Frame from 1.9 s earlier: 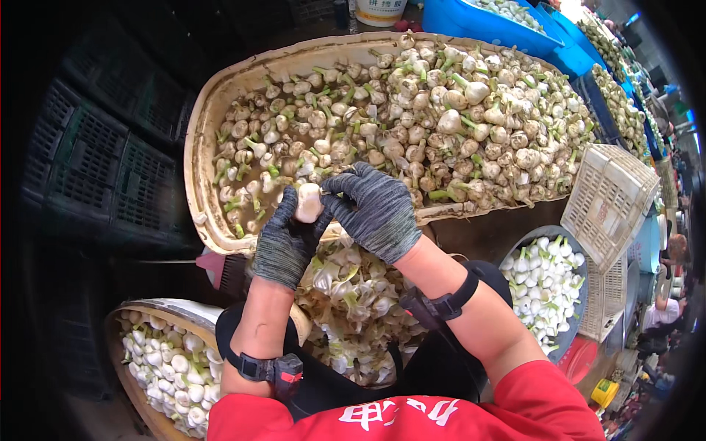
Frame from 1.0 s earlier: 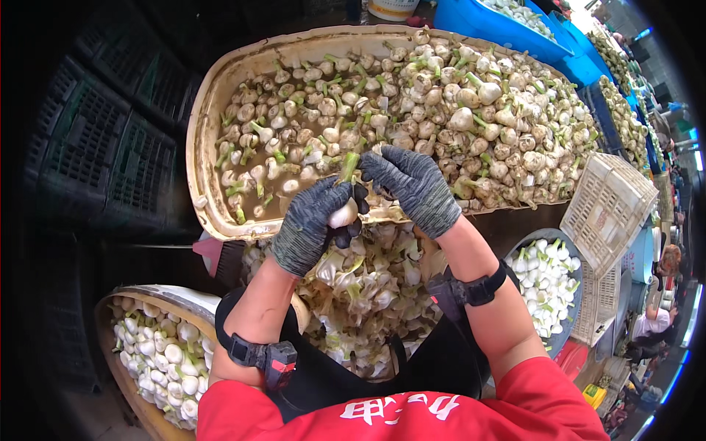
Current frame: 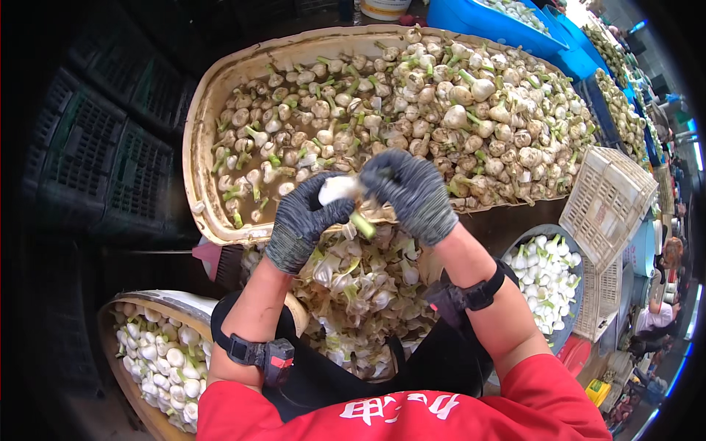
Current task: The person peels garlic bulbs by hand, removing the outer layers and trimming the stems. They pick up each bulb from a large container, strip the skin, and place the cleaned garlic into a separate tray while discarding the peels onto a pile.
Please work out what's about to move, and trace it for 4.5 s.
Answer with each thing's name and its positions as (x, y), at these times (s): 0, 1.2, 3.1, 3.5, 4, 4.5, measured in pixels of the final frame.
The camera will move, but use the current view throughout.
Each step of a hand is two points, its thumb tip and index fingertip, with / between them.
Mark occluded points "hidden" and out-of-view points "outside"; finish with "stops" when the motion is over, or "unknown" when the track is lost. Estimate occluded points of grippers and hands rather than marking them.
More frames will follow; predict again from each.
slender garlic bulb with green stem: hidden (300, 183) (323, 205) (330, 208) (337, 200) (335, 206)
left hand: (348, 204)/(338, 174) (298, 168)/(304, 181) (327, 202)/(329, 182) (328, 182)/(328, 180) (335, 189)/(335, 174) (307, 192)/(308, 186)
right hand: (367, 174)/(367, 169) (334, 207)/(358, 202) (334, 192)/(330, 180) (346, 184)/(345, 181) (347, 179)/(339, 184) (330, 218)/(333, 189)

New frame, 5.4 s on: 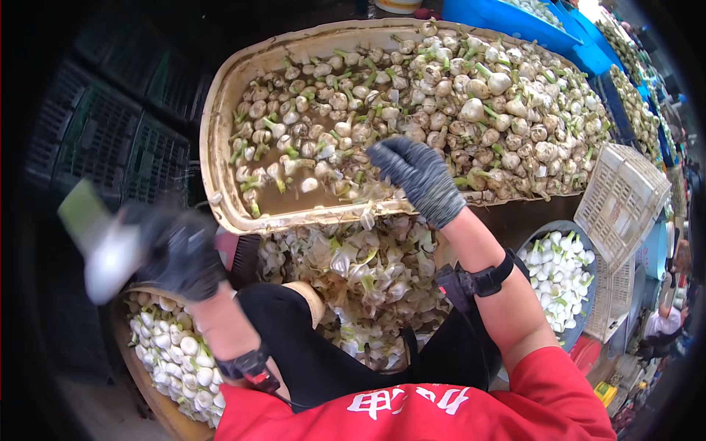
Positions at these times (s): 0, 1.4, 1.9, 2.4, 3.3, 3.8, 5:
white garlic bulb with thick green stem: hidden (331, 199) (340, 201) (359, 213) (359, 165) hidden hidden
left hand: (160, 210)/(179, 180) (312, 170)/(337, 173) (325, 168)/(353, 174) (352, 203)/(353, 189) (346, 151)/(348, 141) (400, 179)/(366, 190) (427, 185)/(433, 169)
right hand: (374, 154)/(372, 153) (350, 197)/(354, 187) (425, 148)/(433, 151) (350, 181)/(372, 171) (408, 197)/(419, 180) (449, 162)/(458, 157) (426, 127)/(433, 118)

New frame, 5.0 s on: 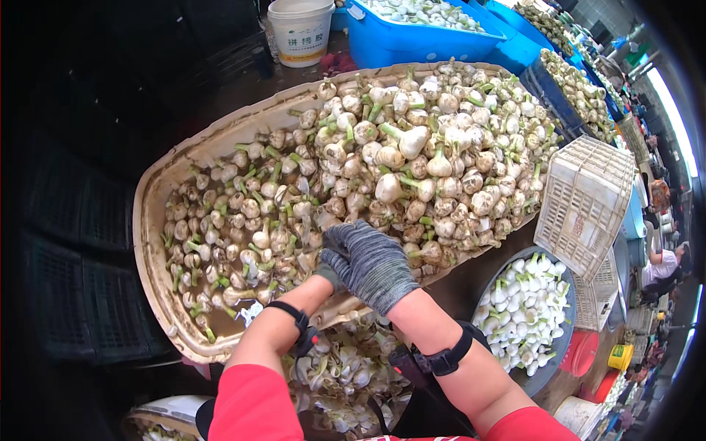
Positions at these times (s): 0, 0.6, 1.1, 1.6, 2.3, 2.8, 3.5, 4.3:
round garlic bulb with long green stem: hidden hidden hidden hidden (241, 351) (256, 358) (263, 357) (280, 381)
left hand: (364, 268)/(366, 248) (236, 258)/(238, 251) (329, 170)/(328, 150) (325, 217)/(322, 190) (215, 340)/(246, 329) (235, 343)/(257, 327) (228, 347)/(261, 336) (252, 374)/(286, 356)
right hand: (328, 251)/(336, 231) (322, 280)/(332, 263) (313, 273)/(320, 264) (307, 294)/(315, 280) (251, 376)/(254, 347) (267, 358)/(266, 348) (291, 360)/(289, 346) (341, 255)/(348, 254)

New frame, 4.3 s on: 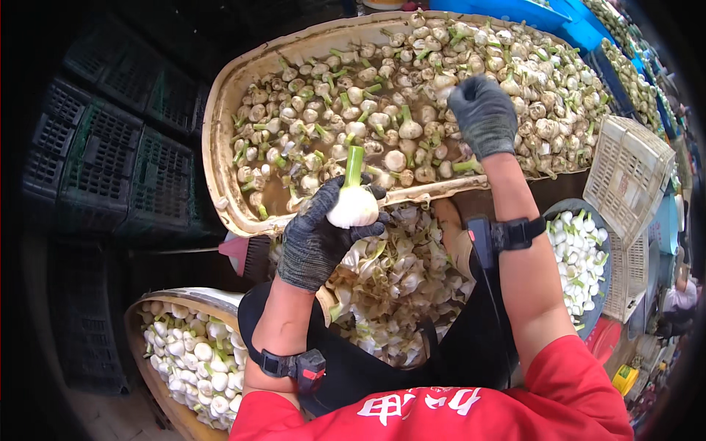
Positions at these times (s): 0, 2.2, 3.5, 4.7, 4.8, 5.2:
round garlic bulb with long green stem: (353, 205) (377, 168) hidden hidden hidden hidden
left hand: (329, 184)/(366, 182) (371, 202)/(358, 178) (336, 164)/(332, 161) (310, 168)/(333, 171) (308, 169)/(330, 167) (299, 172)/(328, 162)
right hand: (435, 102)/(439, 106) (409, 171)/(407, 148) (378, 255)/(380, 241) (349, 189)/(353, 181) (360, 169)/(365, 165) (360, 196)/(371, 188)

